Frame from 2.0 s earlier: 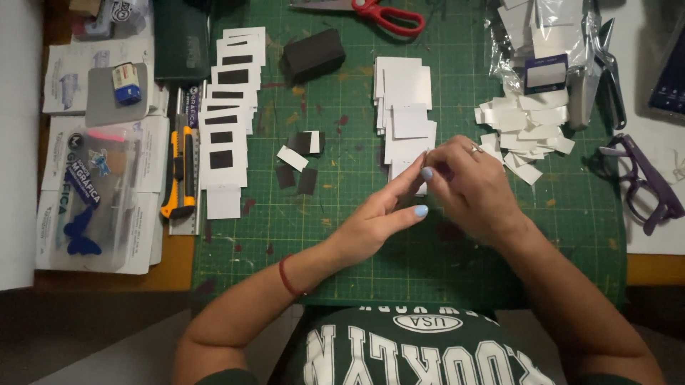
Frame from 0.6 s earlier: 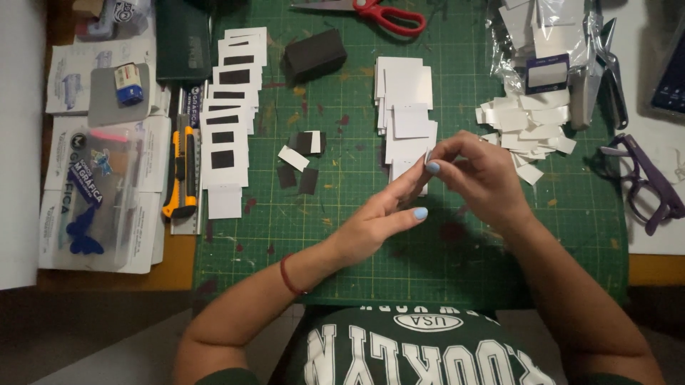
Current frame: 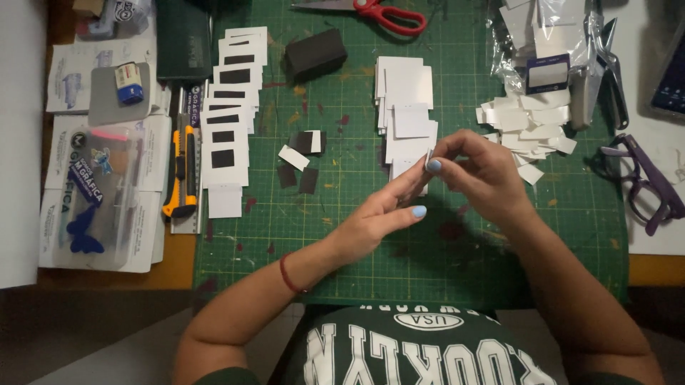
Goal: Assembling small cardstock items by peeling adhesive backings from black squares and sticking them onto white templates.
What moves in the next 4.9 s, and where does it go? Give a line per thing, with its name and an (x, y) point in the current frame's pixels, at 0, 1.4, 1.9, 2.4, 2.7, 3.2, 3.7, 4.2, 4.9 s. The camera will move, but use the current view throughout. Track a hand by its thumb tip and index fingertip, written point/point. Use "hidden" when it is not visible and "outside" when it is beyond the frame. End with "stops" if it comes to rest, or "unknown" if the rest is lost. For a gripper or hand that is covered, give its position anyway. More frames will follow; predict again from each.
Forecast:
black adhesive square: (427, 160) (426, 161) (418, 181) (413, 165) (406, 157) (432, 154) hidden hidden hidden
white cardstock template: hidden hidden hidden hidden hidden hidden hidden (411, 96) (404, 115)
white backing paper: hidden hidden (422, 174) (541, 112) hidden hidden hidden hidden hidden
left hand: (420, 213)/(429, 157) (429, 216)/(428, 153) (417, 191)/(422, 169) (393, 170)/(397, 172) (387, 165)/(391, 173) (410, 183)/(414, 192) (406, 158)/(417, 114) (403, 130)/(419, 107) (412, 119)/(403, 106)
right hand: (438, 166)/(433, 158) (430, 172)/(429, 164) (422, 190)/(416, 183) (536, 111)/(542, 104) (563, 96)/(573, 69) (448, 148)/(452, 153) (478, 127)/(500, 81) stops

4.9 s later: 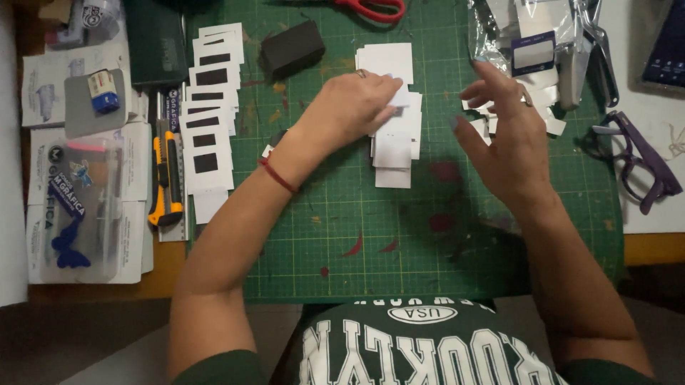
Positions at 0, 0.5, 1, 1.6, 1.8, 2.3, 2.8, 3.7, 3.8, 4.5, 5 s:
black adhesive square: hidden hidden (401, 183) (390, 180) (390, 179) (391, 177) (391, 178) (391, 176) (392, 176) (391, 191) (383, 199)
white cardstock template: (387, 107) (391, 165) (389, 186) (388, 186) (388, 186) (388, 185) (390, 186) (393, 187) (394, 188) (390, 203) (381, 214)
left hand: (396, 110)/(385, 98) (401, 204)/(407, 190) (398, 234)/(393, 223) (395, 235)/(400, 222) (395, 235)/(399, 221) (394, 225)/(397, 214) (392, 221)/(392, 200) (391, 224)/(385, 185) (394, 225)/(385, 184) (391, 214)/(377, 160) (377, 198)/(375, 187)
right hand: (459, 119)/(481, 66) (478, 107)/(481, 74) (412, 180)/(411, 178) (401, 172)/(401, 174) (401, 171)/(401, 171) (402, 170)/(402, 170) (402, 171)/(404, 168) (410, 168)/(426, 158) (415, 166)/(426, 158) (415, 177)/(417, 176) (397, 197)/(402, 201)

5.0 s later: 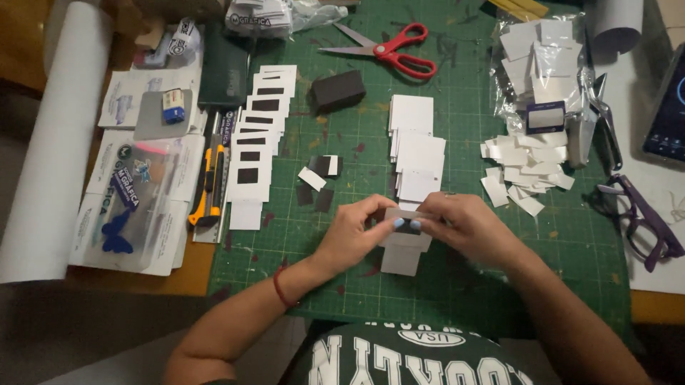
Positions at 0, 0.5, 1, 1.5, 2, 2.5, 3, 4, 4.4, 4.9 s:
black adhesive square: (407, 225) (357, 209) (244, 172) stops
white cardstock template: (405, 237) (356, 220) (243, 188) (245, 185) stops
black adhesive square: hidden hidden hidden hidden hidden (349, 169) (346, 154) (443, 182) stops
left hand: (401, 224)/(400, 213) (342, 205)/(350, 192) (230, 169)/(230, 154) (285, 179)/(275, 145) (364, 203)/(347, 158) (350, 174)/(348, 165) (337, 150)/(340, 147) (428, 204)/(438, 175) (435, 225)/(439, 176) (431, 228)/(437, 177)
right hand: (420, 224)/(423, 229) (430, 216)/(423, 221) (434, 219)/(425, 212) (433, 217)/(424, 209) (433, 214)/(423, 208) (436, 210)/(427, 203) (455, 181)/(448, 176) (453, 184)/(446, 181) (442, 189)/(446, 181) (441, 192)/(441, 183)

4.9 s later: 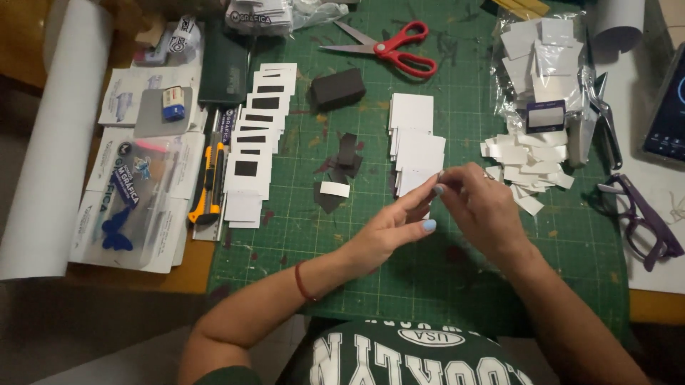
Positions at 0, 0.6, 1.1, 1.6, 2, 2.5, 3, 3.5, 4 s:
black adhesive square: (438, 182) (438, 181) (439, 181) (439, 184) (420, 199) (407, 167) (443, 185) (467, 159) (475, 154)
white backing paper: hidden hidden hidden hidden (430, 195) (573, 118) hidden hidden hidden
left hand: (430, 227)/(436, 176) (428, 228)/(436, 177) (426, 228)/(434, 177) (433, 225)/(439, 181) (420, 199)/(424, 189) (391, 171)/(397, 175) (420, 203)/(420, 195) (409, 202)/(416, 167) (412, 178)/(411, 168)
right hand: (441, 190)/(441, 182) (448, 188)/(440, 185) (447, 188)/(441, 181) (442, 198)/(440, 189) (434, 208)/(431, 198) (576, 122)/(579, 115) (457, 192)/(455, 183) (475, 162)/(469, 149) (482, 159)/(476, 149)

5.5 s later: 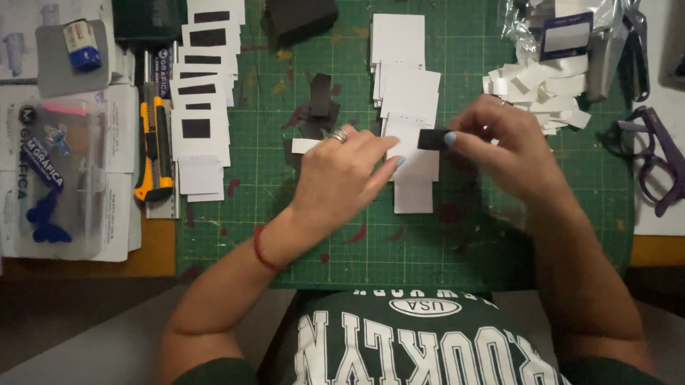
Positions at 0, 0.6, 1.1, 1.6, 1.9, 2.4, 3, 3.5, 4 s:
black adhesive square: (432, 139) (415, 150) (414, 148) (413, 148) (413, 148) (413, 148) (414, 147) (409, 164) (407, 169)
white cardstock template: (412, 163) (415, 164) (414, 163) (415, 162) (415, 162) (415, 163) (417, 163) (412, 189) (407, 197)
left hand: (398, 162)/(395, 146) (399, 203)/(389, 127) (399, 205)/(389, 128) (397, 204)/(394, 131) (396, 204)/(398, 136) (399, 202)/(403, 146) (396, 202)/(405, 142) (405, 167)/(405, 141) (400, 160)/(409, 149)
right hand: (453, 136)/(452, 137) (433, 140)/(431, 145) (433, 142)/(430, 145) (427, 141)/(428, 140) (429, 141)/(429, 142) (421, 146)/(442, 143) (434, 139)/(446, 126) (433, 151)/(427, 152) (421, 169)/(417, 174)

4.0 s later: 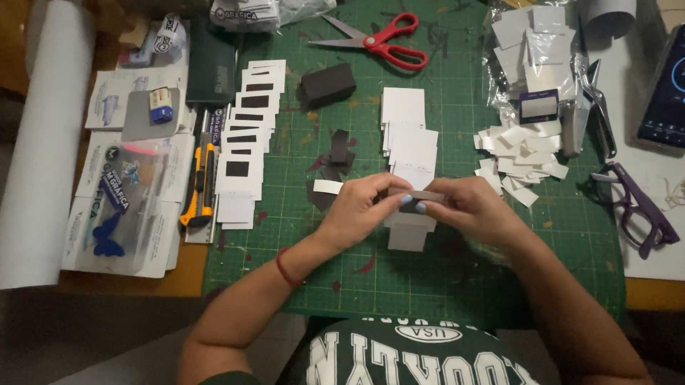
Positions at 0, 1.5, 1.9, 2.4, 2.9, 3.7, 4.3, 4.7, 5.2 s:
black adhesive square: (412, 205) (222, 194) (226, 189) stops
white cardstock template: (410, 218) (217, 210) (226, 205) (231, 207) (225, 200) stops
black adhesive square: hidden (337, 143) (337, 143) (337, 143) (338, 142) (332, 151) (320, 169) (324, 168) (357, 194)
left hand: (406, 198)/(413, 189) (212, 196)/(220, 185) (219, 186)/(222, 172) (228, 185)/(226, 166) (333, 179)/(335, 156) (328, 147)/(328, 141) (315, 153)/(323, 147) (325, 154)/(323, 155) (358, 182)/(354, 185)
right hand: (424, 206)/(420, 211) (436, 190)/(427, 191) (435, 192)/(426, 189) (435, 192)/(427, 186) (439, 191)/(429, 182) (437, 193)/(426, 184) (436, 194)/(427, 185) (435, 194)/(425, 184) (409, 213)/(396, 200)

